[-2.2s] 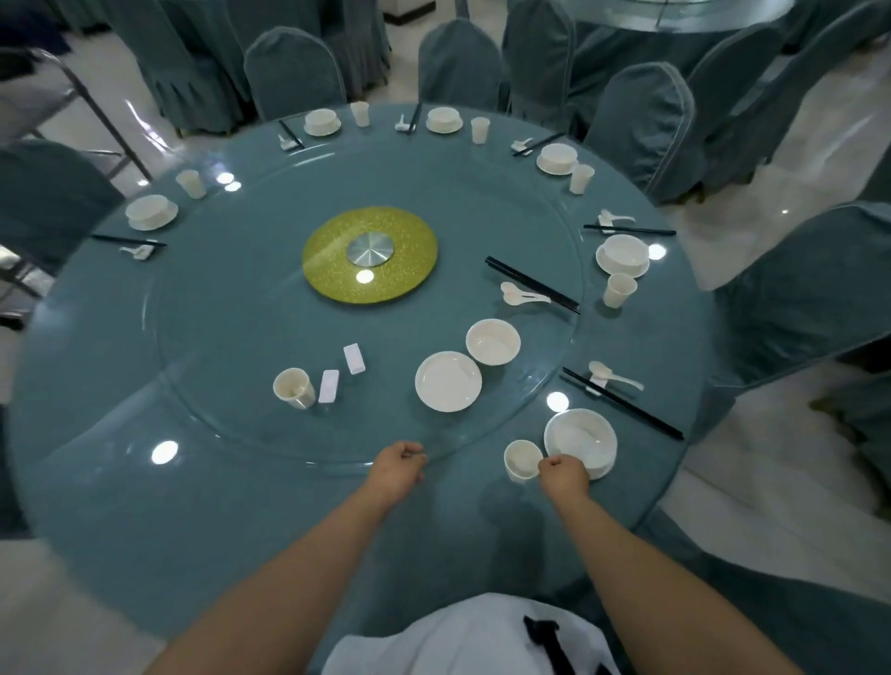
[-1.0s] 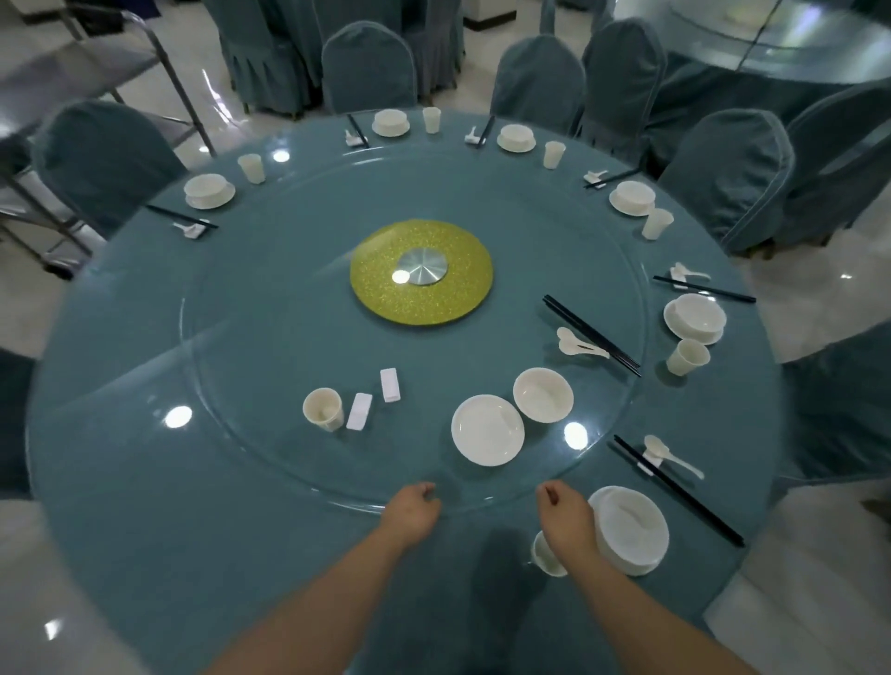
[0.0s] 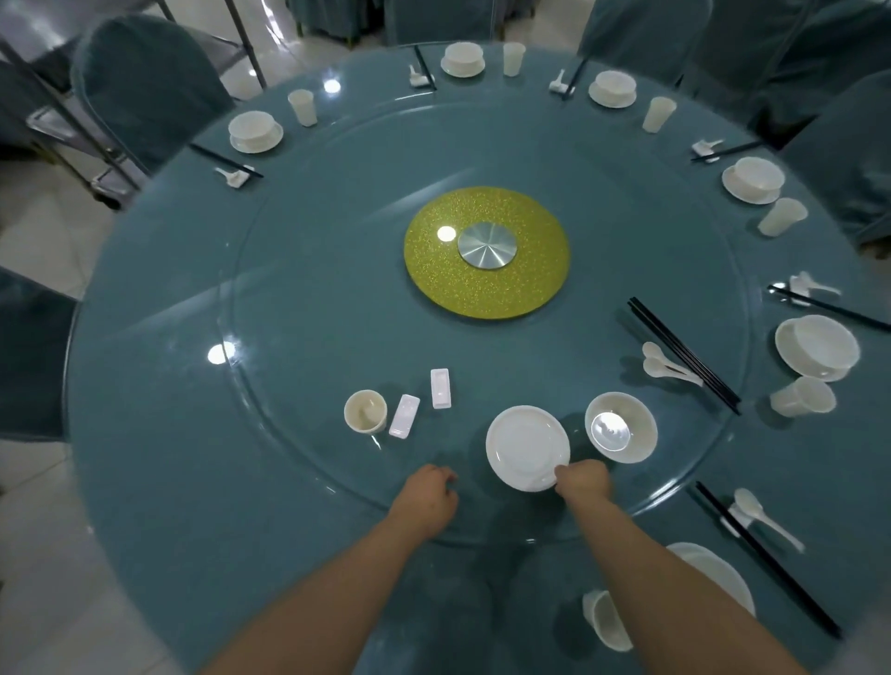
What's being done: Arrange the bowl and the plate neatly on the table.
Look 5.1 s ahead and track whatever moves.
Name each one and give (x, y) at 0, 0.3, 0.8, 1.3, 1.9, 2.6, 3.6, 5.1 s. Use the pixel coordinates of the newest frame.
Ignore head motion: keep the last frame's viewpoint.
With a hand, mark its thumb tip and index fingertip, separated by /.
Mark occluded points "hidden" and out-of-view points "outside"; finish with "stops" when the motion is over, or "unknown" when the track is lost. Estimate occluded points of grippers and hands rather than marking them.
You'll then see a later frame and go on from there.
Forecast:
white plate: (528, 448) (508, 456) (489, 439) (485, 438) (487, 439) (485, 442) (386, 551) (289, 588)
left hand: (448, 488)/(452, 477) (470, 465)/(471, 460) (516, 483)/(510, 473) (503, 469)/(499, 476) (500, 465)/(498, 476) (508, 469)/(498, 482) (332, 581)/(338, 582) (477, 488)/(478, 500)
right hand: (559, 475)/(567, 480) (544, 475)/(544, 483) (518, 462)/(521, 472) (518, 471)/(512, 474) (514, 476)/(512, 477) (527, 484)/(528, 488) (428, 556)/(429, 566) (581, 508)/(575, 517)

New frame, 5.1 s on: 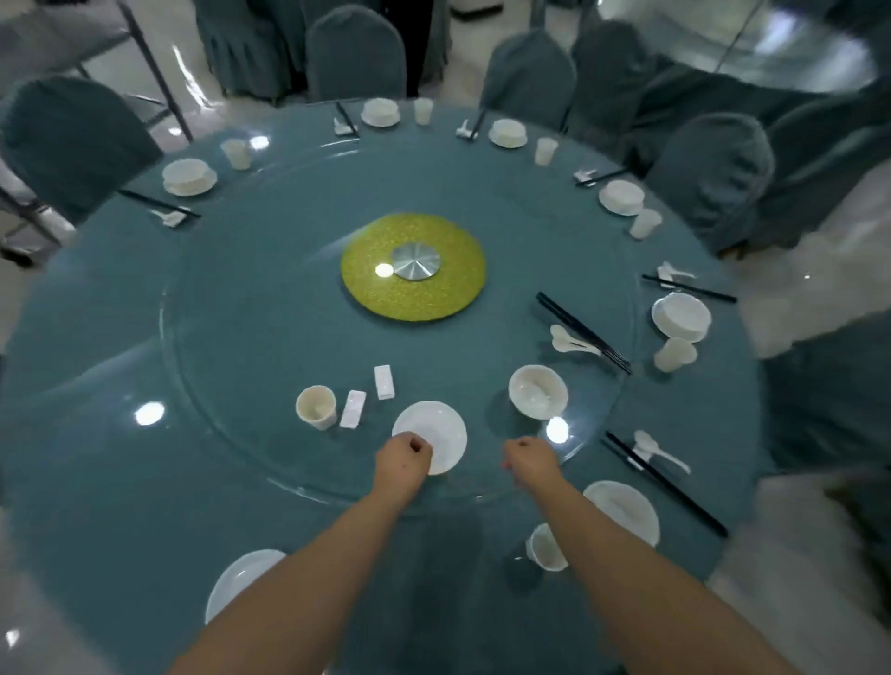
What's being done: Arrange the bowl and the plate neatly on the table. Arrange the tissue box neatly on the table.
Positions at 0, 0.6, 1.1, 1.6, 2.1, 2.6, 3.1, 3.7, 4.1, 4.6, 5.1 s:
white bowl: (537, 391) (541, 390) (539, 399) (526, 412) (527, 409) (482, 412) (283, 537) (246, 602) (241, 590) stops
left hand: (422, 446)/(425, 457) (510, 394)/(515, 398) (516, 398)/(521, 396) (498, 409)/(502, 414) (498, 410)/(497, 414) (447, 423)/(448, 418) (244, 576)/(249, 570) (210, 646)/(216, 637) (217, 579)/(223, 574) (365, 455)/(369, 453) (370, 421)/(357, 410)
right hand: (510, 450)/(506, 458) (571, 412)/(564, 410) (562, 417)/(560, 418) (548, 431)/(547, 438) (551, 418)/(553, 426) (524, 420)/(510, 424) (325, 528)/(313, 533) (293, 586)/(281, 600) (337, 515)/(331, 533) (487, 452)/(478, 457) (452, 412)/(446, 420)

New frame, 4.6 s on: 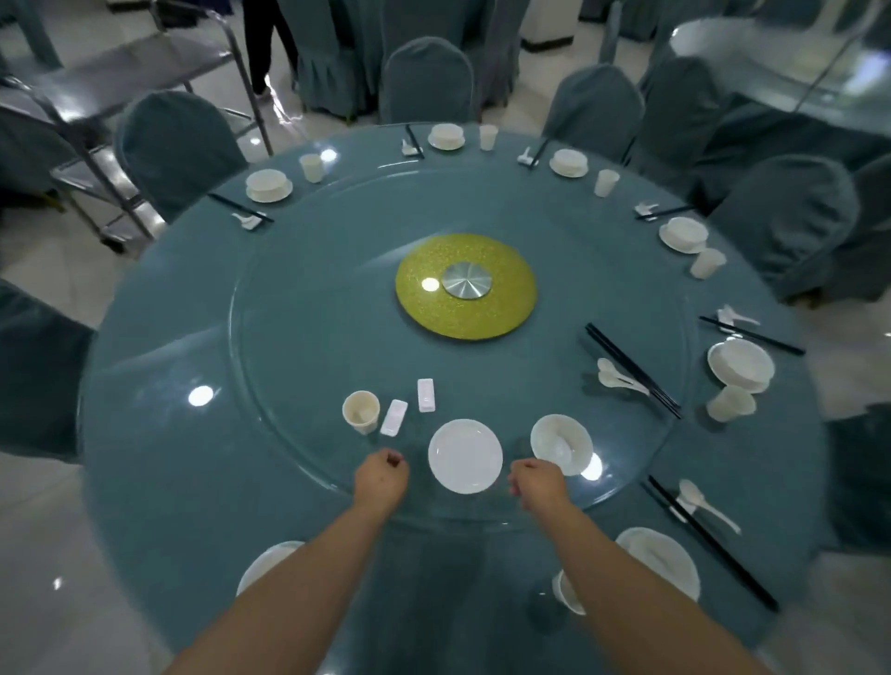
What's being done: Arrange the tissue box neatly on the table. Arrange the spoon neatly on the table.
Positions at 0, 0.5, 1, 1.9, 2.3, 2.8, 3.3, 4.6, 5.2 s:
small white rectangular rest: (394, 418) (396, 413) (406, 410) (412, 419) (415, 438) (401, 559) (403, 582) stops
left hand: (400, 465)/(403, 464) (407, 432)/(394, 420) (407, 420)/(401, 422) (426, 426)/(408, 433) (428, 452)/(414, 458) (391, 577)/(386, 554) (377, 586)/(387, 582) (532, 381)/(541, 387) (537, 388)/(547, 389)
right hand: (520, 478)/(511, 483) (488, 433)/(481, 440) (480, 423)/(473, 436) (494, 466)/(486, 480) (484, 478)/(476, 487) (412, 559)/(404, 569) (424, 587)/(417, 604) (631, 400)/(622, 407) (625, 401)/(620, 395)

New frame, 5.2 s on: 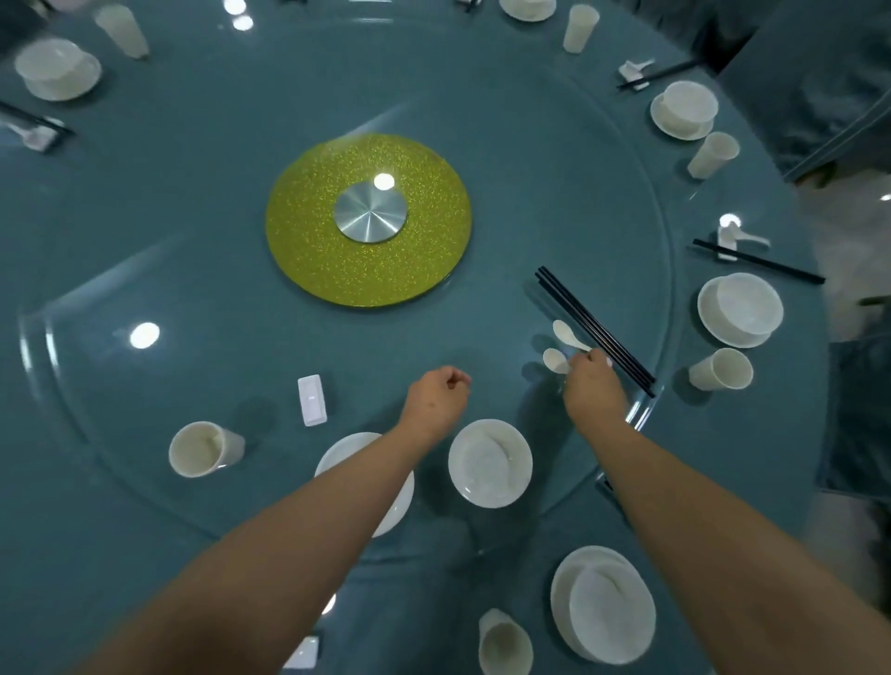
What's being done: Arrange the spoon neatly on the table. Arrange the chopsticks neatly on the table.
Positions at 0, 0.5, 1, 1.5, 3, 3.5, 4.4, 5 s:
white soup spoon: (560, 363) (502, 416) (312, 628) (299, 662) hidden hidden hidden (310, 643)
pair of black chopsticks: (596, 331) (596, 331) (596, 331) (596, 331) (596, 331) (592, 327) (468, 446) (198, 641)
left hand: (458, 386)/(471, 388) (434, 456)/(445, 462) (302, 649)/(307, 652) (287, 673)/outside (501, 409)/(499, 413) (522, 391)/(520, 391) (459, 511)/(462, 530) (265, 657)/outside
right hand: (582, 384)/(577, 372) (503, 436)/(501, 445) (307, 647)/(308, 671) outside (659, 396)/(647, 400) (643, 374)/(645, 378) (508, 537)/(511, 555) outside

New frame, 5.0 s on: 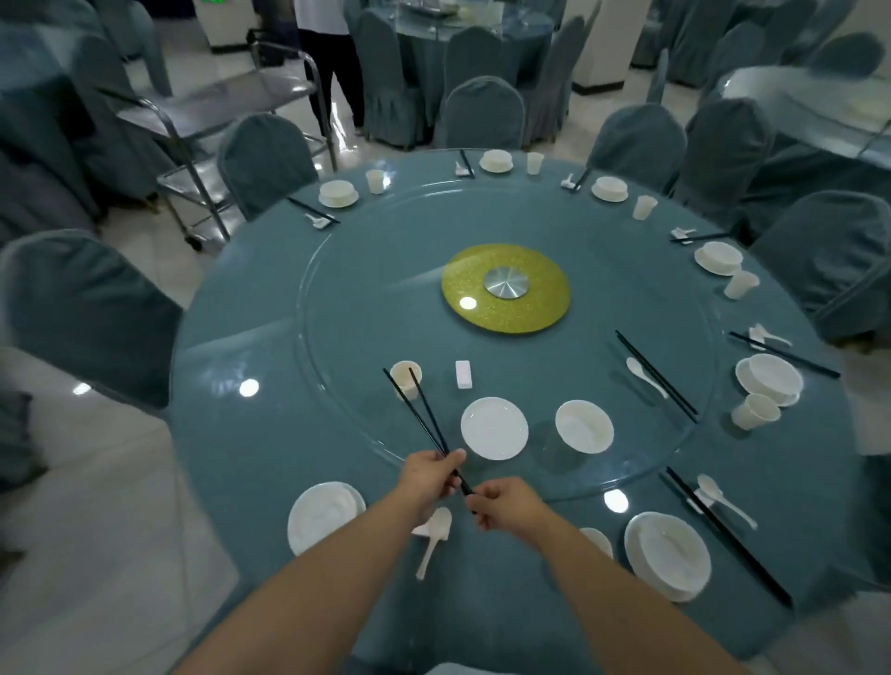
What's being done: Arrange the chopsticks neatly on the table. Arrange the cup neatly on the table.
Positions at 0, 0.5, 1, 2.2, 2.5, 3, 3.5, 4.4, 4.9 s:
pair of black chopsticks: (433, 433) (382, 453) (376, 471) (403, 557) (407, 549) (405, 557) stops
white cup: (405, 379) (405, 379) (405, 379) (405, 379) (405, 379) (405, 379) (405, 379) (412, 375) (406, 360)
left hand: (463, 455)/(456, 470) (407, 481)/(401, 488) (381, 507)/(370, 513) (393, 595)/(384, 593) (388, 593)/(386, 591) (393, 573)/(382, 575) (394, 450)/(384, 461) (419, 384)/(406, 364) (412, 367)/(401, 346)
right hand: (467, 506)/(471, 513) (412, 526)/(408, 534) (395, 489)/(397, 509) (473, 501)/(469, 527) (485, 497)/(481, 524) (478, 489)/(472, 511) (486, 455)/(479, 472) (490, 395)/(481, 404) (478, 389)/(471, 401)

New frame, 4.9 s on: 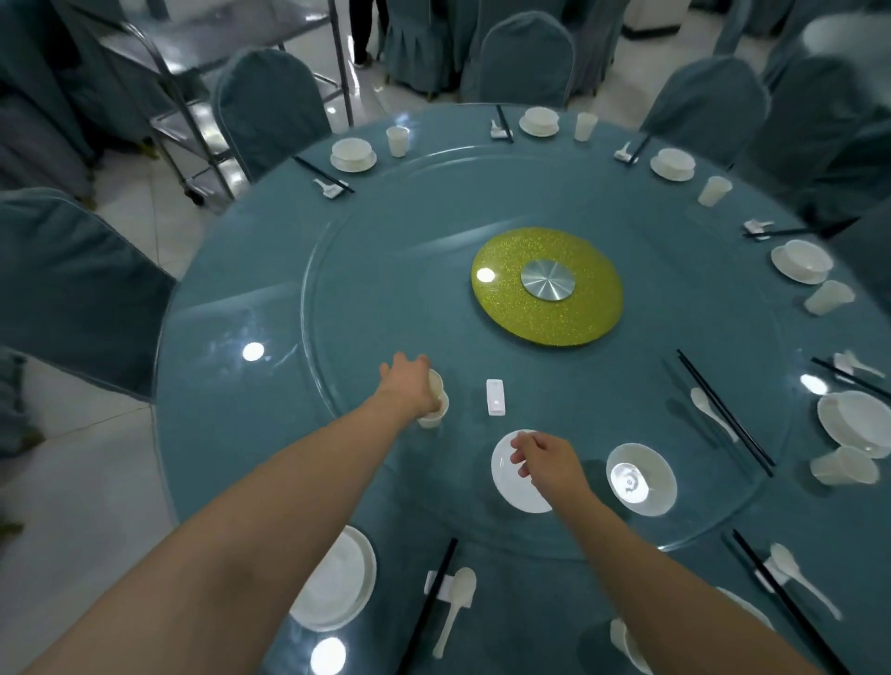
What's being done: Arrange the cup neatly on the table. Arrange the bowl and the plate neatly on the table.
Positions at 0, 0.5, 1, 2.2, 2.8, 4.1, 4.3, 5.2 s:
white cup: (432, 388) (299, 451) (285, 503) (289, 493) stops
left hand: (439, 400)/(425, 369) (305, 465)/(291, 427) (273, 523)/(281, 477) (320, 615)/(326, 606) outside outside outside (87, 330)/(80, 333)
right hand: (522, 439)/(511, 453) (420, 464)/(416, 492) (407, 504)/(400, 527) (452, 635)/(439, 658) outside outside outside (144, 403)/(124, 399)

